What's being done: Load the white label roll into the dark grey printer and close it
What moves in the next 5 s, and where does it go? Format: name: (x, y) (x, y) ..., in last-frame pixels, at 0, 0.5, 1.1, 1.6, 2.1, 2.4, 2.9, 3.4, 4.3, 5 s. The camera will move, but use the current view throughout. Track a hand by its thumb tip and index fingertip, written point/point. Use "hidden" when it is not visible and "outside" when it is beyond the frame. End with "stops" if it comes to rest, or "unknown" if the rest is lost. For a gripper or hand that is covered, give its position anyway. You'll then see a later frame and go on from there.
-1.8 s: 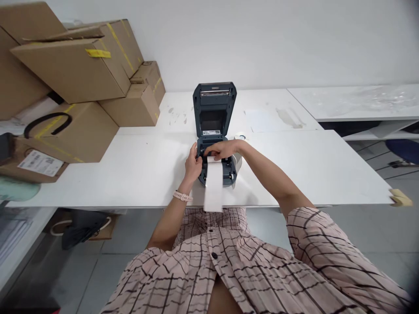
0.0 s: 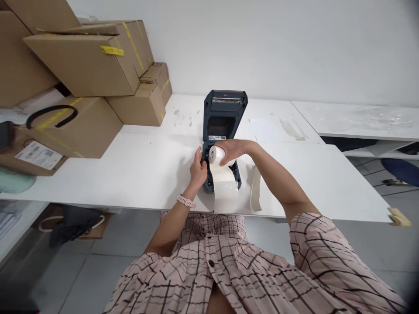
dark grey label printer with hinged lid: (222, 143) (222, 143) (222, 143) (222, 143) (220, 145) (223, 158) (220, 163) (221, 164) (223, 162) (225, 156)
left hand: (205, 162)/(200, 147) (205, 162)/(200, 146) (207, 160)/(204, 148) (214, 171)/(207, 158) (216, 181)/(199, 165) (215, 188)/(196, 167) (215, 176)/(197, 162) (214, 193)/(203, 186) (203, 180)/(199, 172) (203, 155)/(201, 142)
right hand: (221, 166)/(216, 153) (217, 168)/(213, 158) (216, 193)/(212, 180) (215, 197)/(212, 179) (251, 85)/(238, 84) (248, 147)/(236, 141) (232, 174)/(241, 159) (233, 176)/(241, 161) (221, 182)/(221, 170) (254, 158)/(252, 141)

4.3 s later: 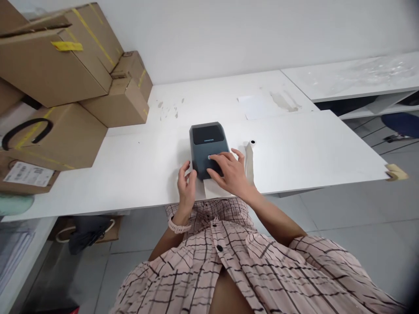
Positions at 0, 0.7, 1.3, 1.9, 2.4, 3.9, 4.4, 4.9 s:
dark grey label printer with hinged lid: (209, 150) (211, 143) (207, 133) stops
thin white paper roll: (252, 144) (252, 144) (252, 144) (252, 144) hidden (207, 153) stops
thick white label roll: (208, 146) (208, 146) (208, 146) (207, 147) (242, 122) (234, 134) stops
left hand: (193, 171)/(189, 164) (187, 146)/(185, 134) (197, 155)/(193, 142) (196, 155)/(194, 142) (195, 155)/(192, 141) (197, 153)/(193, 142) (199, 152)/(193, 141) (201, 150)/(193, 140)
right hand: (211, 170)/(210, 159) (239, 140)/(236, 122) (209, 100)/(218, 71) (209, 157)/(191, 133) (237, 129)/(238, 107) (208, 155)/(203, 154) (215, 174)/(206, 170) (216, 175)/(207, 169)

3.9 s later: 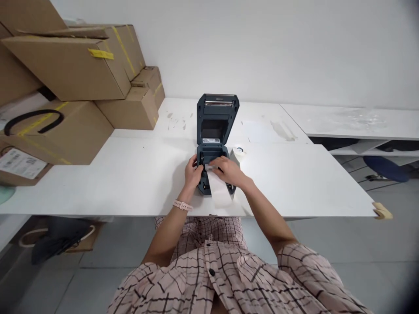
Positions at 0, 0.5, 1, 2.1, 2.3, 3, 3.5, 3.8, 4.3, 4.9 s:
dark grey label printer with hinged lid: (215, 146) (215, 146) (215, 146) (215, 146) (215, 146) (217, 165) (218, 165) (218, 165) (218, 165) (219, 154)
left hand: (201, 165)/(199, 154) (203, 164)/(198, 153) (206, 163)/(199, 153) (214, 174)/(199, 162) (217, 192)/(198, 173) (213, 175)/(202, 162) (209, 195)/(206, 205) (222, 195)/(216, 204) (197, 183)/(195, 175) (201, 153)/(193, 141)
right hand: (213, 169)/(208, 167) (219, 189)/(210, 184) (220, 190)/(211, 183) (245, 148)/(242, 131) (251, 90)/(238, 88) (228, 174)/(224, 167) (229, 175)/(225, 167) (230, 175)/(227, 165) (215, 185)/(211, 178) (240, 140)/(243, 118)

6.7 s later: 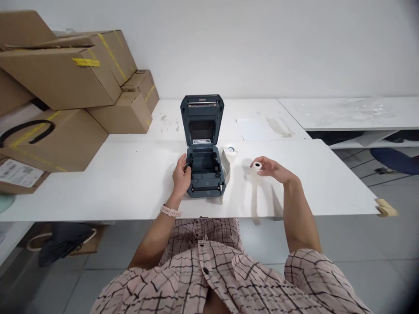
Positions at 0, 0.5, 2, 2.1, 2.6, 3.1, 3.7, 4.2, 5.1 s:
dark grey label printer with hinged lid: (204, 147) (204, 147) (204, 147) (204, 147) (204, 147) (203, 148) (205, 167) stops
thin white paper roll: (257, 167) (245, 160) stops
thick white label roll: (230, 154) (230, 154) (202, 160) stops
left hand: (189, 167)/(185, 154) (190, 167)/(186, 154) (189, 168)/(186, 154) (189, 167)/(187, 154) (192, 164)/(189, 157) (201, 186)/(186, 170) (197, 178)/(188, 165) (199, 189)/(187, 174) (185, 192)/(188, 203)
right hand: (256, 173)/(253, 166) (247, 158)/(242, 143) (198, 179)/(193, 167) (198, 188)/(194, 176) (196, 203)/(195, 183) (226, 95)/(217, 91) (215, 177)/(227, 161) (216, 179)/(223, 164) (206, 187)/(205, 171)

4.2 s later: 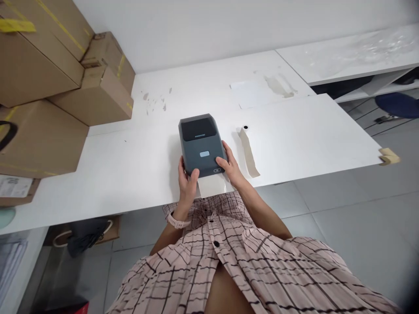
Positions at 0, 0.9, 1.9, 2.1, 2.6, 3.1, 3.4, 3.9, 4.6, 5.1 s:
dark grey label printer with hinged lid: (202, 146) (200, 147) (202, 146) (201, 140) (196, 124) stops
thin white paper roll: (245, 129) (245, 129) (245, 129) (245, 129) (245, 129) (245, 129) (245, 129) (245, 129) (245, 132) (201, 146)
thick white label roll: (199, 141) (199, 141) (199, 141) (199, 141) (199, 141) (199, 141) (199, 139) (227, 115) (225, 119) (225, 119)
left hand: (198, 170)/(184, 156) (185, 176)/(190, 186) (182, 171)/(180, 154) (170, 151)/(173, 135) (189, 150)/(183, 137) (188, 152)/(187, 138) stops
right hand: (216, 157)/(221, 140) (206, 168)/(202, 150) (229, 160)/(225, 145) (233, 140)/(226, 120) (204, 85)/(208, 60) (199, 151)/(183, 129) (207, 150)/(185, 122) (224, 121)/(222, 102) (242, 138)/(235, 131) (199, 150)/(191, 144)

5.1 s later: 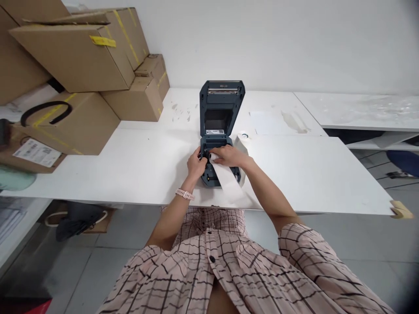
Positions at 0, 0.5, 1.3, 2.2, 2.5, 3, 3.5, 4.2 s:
dark grey label printer with hinged lid: (219, 136) (219, 136) (219, 136) (221, 150) (220, 158) (221, 156) (221, 158) (223, 153)
left hand: (204, 159)/(206, 147) (205, 159)/(205, 146) (212, 156)/(203, 143) (192, 167)/(190, 159) (212, 166)/(201, 156) (213, 176)/(200, 168) (225, 193)/(214, 202) (202, 165)/(200, 151)
right hand: (215, 160)/(208, 154) (220, 188)/(214, 175) (225, 193)/(216, 180) (253, 122)/(236, 117) (234, 168)/(243, 153) (233, 170)/(238, 155) (231, 171)/(235, 153) (244, 169)/(247, 151)

